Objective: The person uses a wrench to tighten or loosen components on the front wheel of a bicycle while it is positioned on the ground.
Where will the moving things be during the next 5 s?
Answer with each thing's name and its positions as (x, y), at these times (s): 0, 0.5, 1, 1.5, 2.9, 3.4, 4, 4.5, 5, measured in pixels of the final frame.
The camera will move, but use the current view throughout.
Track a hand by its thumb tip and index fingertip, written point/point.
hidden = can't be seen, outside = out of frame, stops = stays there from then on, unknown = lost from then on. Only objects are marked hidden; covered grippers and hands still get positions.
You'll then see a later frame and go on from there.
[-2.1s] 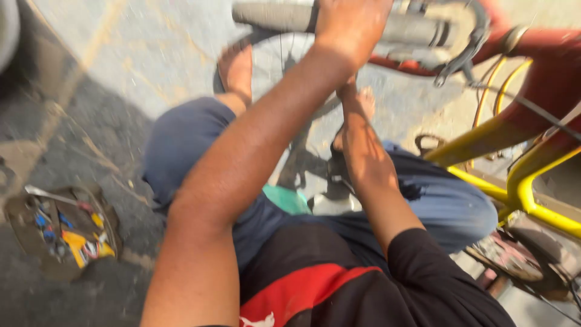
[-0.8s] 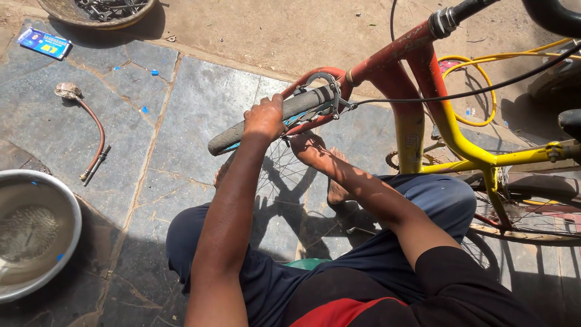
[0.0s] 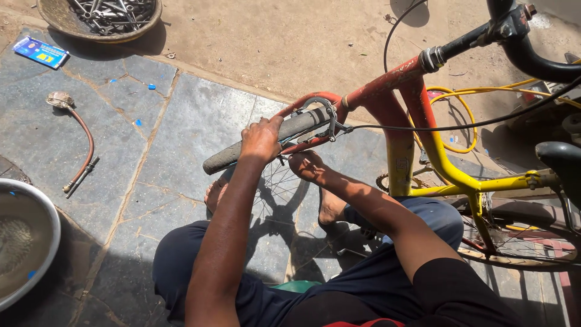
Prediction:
red and yellow bicycle: (396, 125) (394, 132) (396, 135) (388, 133) (394, 124) (400, 129) (403, 141) (397, 143) (392, 149)
steel open-ended wrench: (286, 157) (285, 159) (285, 158) (284, 158) (321, 161) (306, 134) (297, 140) (292, 144) (293, 149)
left hand: (274, 143)/(279, 121) (274, 145)/(278, 123) (276, 146)/(278, 119) (277, 144)/(281, 115) (304, 162)/(295, 138) (321, 149)/(325, 148) unknown
right hand: (292, 161)/(289, 159) (293, 172)/(288, 156) (287, 170)/(284, 155) (290, 167)/(294, 161) (340, 168)/(338, 164) (313, 154)/(304, 156) (329, 163)/(335, 150) (345, 143)/(347, 133) (398, 135)/(393, 131)

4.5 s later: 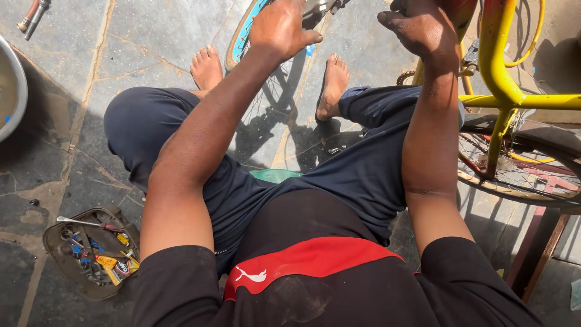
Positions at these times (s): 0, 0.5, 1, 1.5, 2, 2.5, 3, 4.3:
red and yellow bicycle: (454, 27) (445, 33) (451, 7) (446, 21) (457, 4) (460, 16) (461, 18) (456, 30)
steel open-ended wrench: (315, 9) (315, 17) (315, 27) (293, 60) (307, 22) (298, 13) (318, 46) (262, 27)
left hand: (318, 39)/(300, 8) (318, 41)/(302, 21) (325, 53)/(314, 32) (303, 87)/(292, 75) (309, 49)/(294, 32) (310, 32)/(296, 20) (317, 58)/(305, 38) (262, 28)/(265, 29)
right hand: (384, 18)/(391, 5) (464, 9)/(458, 2) outside (473, 11)/outside outside outside (492, 7)/outside outside

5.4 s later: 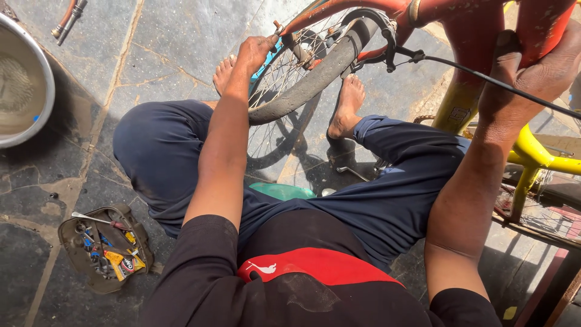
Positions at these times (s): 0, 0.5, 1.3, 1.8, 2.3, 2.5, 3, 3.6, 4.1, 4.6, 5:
red and yellow bicycle: (470, 73) (476, 74) (475, 74) (469, 76) (456, 80) (464, 89) (488, 102) (483, 95) (475, 91) (471, 90) (470, 91)
steel open-ended wrench: (273, 38) (273, 39) (275, 39) (275, 38) (288, 5) (288, 11) (286, 26) (284, 42) (277, 16) (284, 24) (282, 27)
left hand: (278, 37)/(273, 50) (274, 34)/(270, 56) (278, 38)/(271, 60) (279, 34)/(267, 57) (297, 9)/(290, 7) (309, 32)/(302, 4) (295, 19)/(292, 20) (289, 39)/(287, 38) (281, 21)/(279, 21) (290, 26)/(276, 29) (288, 31)/(281, 30)
right hand: (512, 51)/(539, 27) (482, 104)/(522, 95) (336, 2)/(343, 2) (327, 6)/(341, 0) (325, 13)/(333, 9) (325, 23)/(334, 20) (349, 45)/(358, 41) (344, 29)/(348, 31) (339, 33)/(343, 29) (339, 18)/(344, 16) (338, 23)/(344, 18)

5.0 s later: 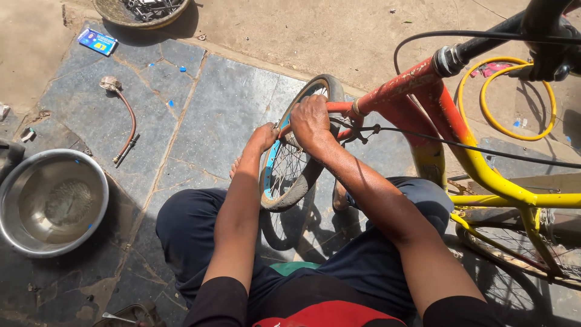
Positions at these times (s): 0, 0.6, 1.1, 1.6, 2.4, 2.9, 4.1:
red and yellow bicycle: (425, 144) (430, 146) (430, 148) (432, 140) (438, 179) (438, 179) (425, 163)
steel open-ended wrench: (275, 127) (276, 129) (276, 132) (277, 124) (295, 192) (289, 156) (284, 149)
left hand: (279, 129)/(275, 129) (282, 131)/(276, 130) (282, 132)/(275, 138) (281, 126)/(274, 132) (298, 182)/(295, 179) (288, 165)/(289, 168) (283, 154)/(282, 151)
right hand: (301, 115)/(306, 111) (307, 118)/(311, 115) (308, 122)/(312, 119) (309, 120)/(312, 117) (302, 197)/(304, 205) (318, 196)/(332, 197) (316, 157)/(311, 157)

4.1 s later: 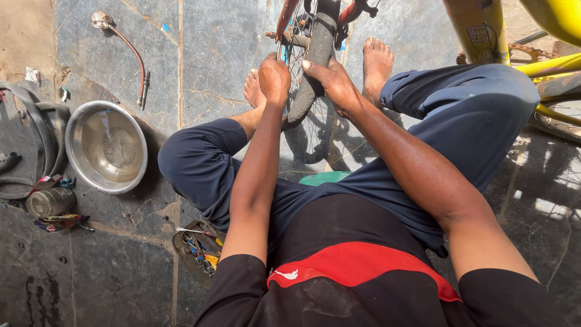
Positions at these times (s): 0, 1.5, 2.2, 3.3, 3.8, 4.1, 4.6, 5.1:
red and yellow bicycle: (477, 23) (494, 30) (350, 51) (358, 54) (352, 59) (348, 60) (512, 60) (508, 60)
steel open-ended wrench: (279, 53) (284, 48) (266, 45) (265, 43) (264, 57) (270, 54) (273, 35) (269, 58)
left hand: (279, 61)/(278, 57) (285, 59)/(285, 54) (276, 41)/(276, 38) (278, 32)/(278, 40) (266, 36)/(275, 41) (277, 42)/(281, 40) (284, 27)/(285, 26) (268, 64)/(270, 66)
right hand: (306, 65)/(304, 63) (305, 81)/(305, 73) (316, 90)/(313, 80) (317, 95)/(318, 76) (321, 91)/(323, 76) (320, 88)/(320, 76) (325, 77)/(323, 71) (325, 67)/(324, 64)

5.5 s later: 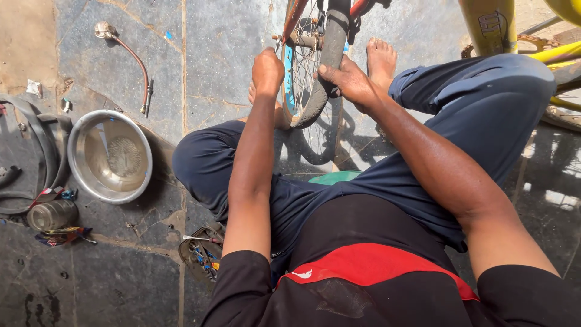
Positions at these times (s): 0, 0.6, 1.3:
red and yellow bicycle: (488, 20) outside outside
steel open-ended wrench: (277, 48) (272, 34) hidden
left hand: (271, 59)/(273, 55) (267, 37)/(275, 34) (262, 17)/(262, 21)

